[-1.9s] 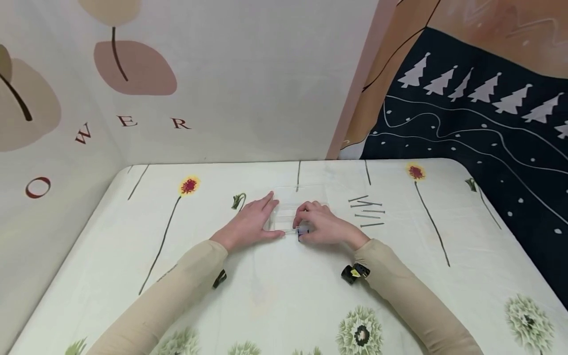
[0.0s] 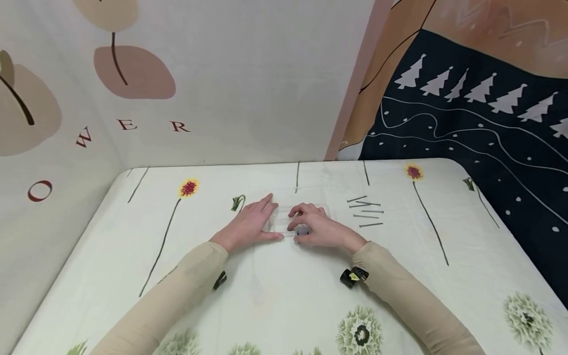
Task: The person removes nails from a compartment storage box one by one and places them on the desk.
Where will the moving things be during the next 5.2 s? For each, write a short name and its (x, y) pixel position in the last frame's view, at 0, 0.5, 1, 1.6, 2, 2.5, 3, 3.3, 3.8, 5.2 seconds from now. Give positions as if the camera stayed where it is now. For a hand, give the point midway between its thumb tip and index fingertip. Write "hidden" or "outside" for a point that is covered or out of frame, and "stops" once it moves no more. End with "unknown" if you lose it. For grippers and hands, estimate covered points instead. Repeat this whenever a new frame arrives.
long dark nail: (288, 232) (287, 234) (289, 231) (289, 231) (292, 229) (299, 229) (312, 227) (320, 224) (342, 219) (384, 219)
right hand: (283, 236) (284, 238) (284, 234) (284, 234) (287, 231) (294, 230) (308, 227) (317, 225) (339, 220) (384, 215)

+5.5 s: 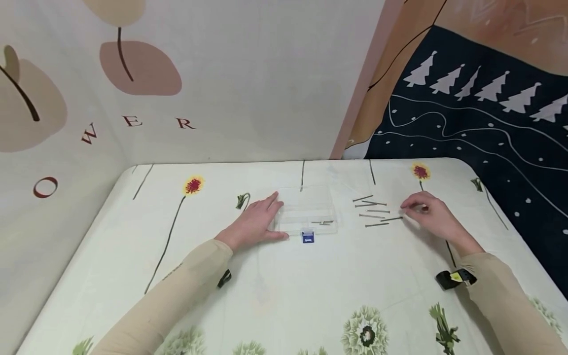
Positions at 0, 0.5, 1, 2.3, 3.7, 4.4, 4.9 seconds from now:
right hand: (397, 209) (387, 204) (373, 207) (331, 224) (321, 231) (317, 231) (317, 235)

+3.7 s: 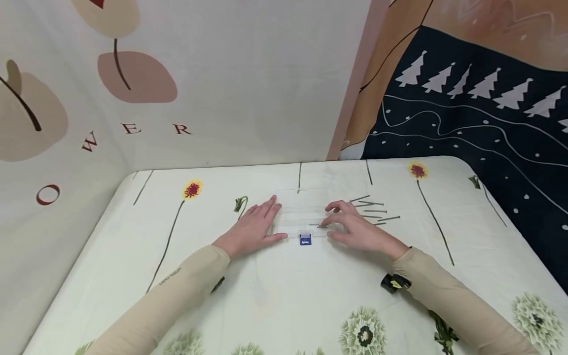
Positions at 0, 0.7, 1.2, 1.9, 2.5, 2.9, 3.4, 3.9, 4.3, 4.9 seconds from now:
small thin nail: hidden hidden hidden hidden (325, 228) (325, 230) (325, 230) (323, 228) (324, 225) (335, 219)
right hand: (318, 232) (313, 232) (313, 236) (316, 236) (319, 238) (319, 237) (318, 238) (318, 233) (320, 229) (329, 221)

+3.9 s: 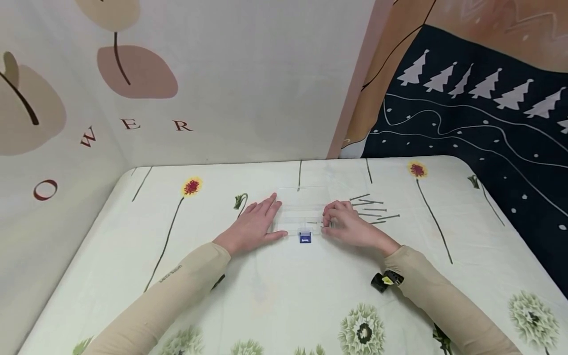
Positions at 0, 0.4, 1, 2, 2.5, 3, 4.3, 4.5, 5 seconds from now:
small thin nail: (323, 226) (324, 223) (335, 217) (364, 214) (382, 218) (395, 225) hidden hidden hidden
right hand: (318, 231) (320, 227) (329, 219) (360, 215) (377, 218) (388, 225) (348, 220) (342, 222) (331, 222)

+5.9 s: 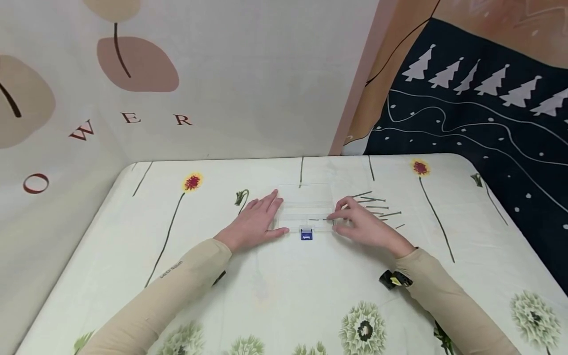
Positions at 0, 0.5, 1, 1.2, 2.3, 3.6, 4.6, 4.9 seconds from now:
small thin nail: (327, 219) (326, 221) (326, 227) (327, 228) (328, 227) (333, 220) (354, 219) (359, 220)
right hand: (323, 224) (320, 227) (320, 232) (320, 233) (322, 230) (327, 216) (347, 218) (353, 217)

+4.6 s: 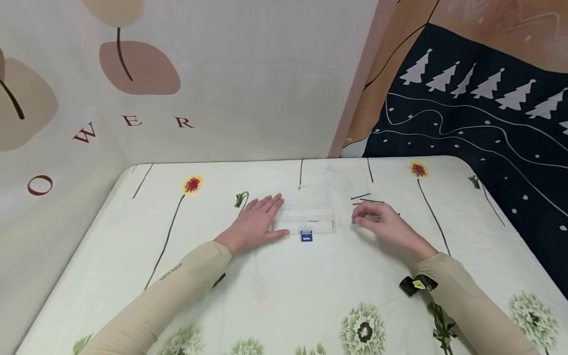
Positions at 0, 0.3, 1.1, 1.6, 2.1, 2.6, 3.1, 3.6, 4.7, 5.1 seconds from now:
small thin nail: (353, 221) (359, 221) (382, 223) (394, 226) (401, 225) (400, 225) (400, 226) (400, 226) hidden hidden
right hand: (346, 219) (352, 218) (375, 220) (386, 223) (393, 224) (393, 224) (397, 219) (389, 215) (346, 220) (334, 221)

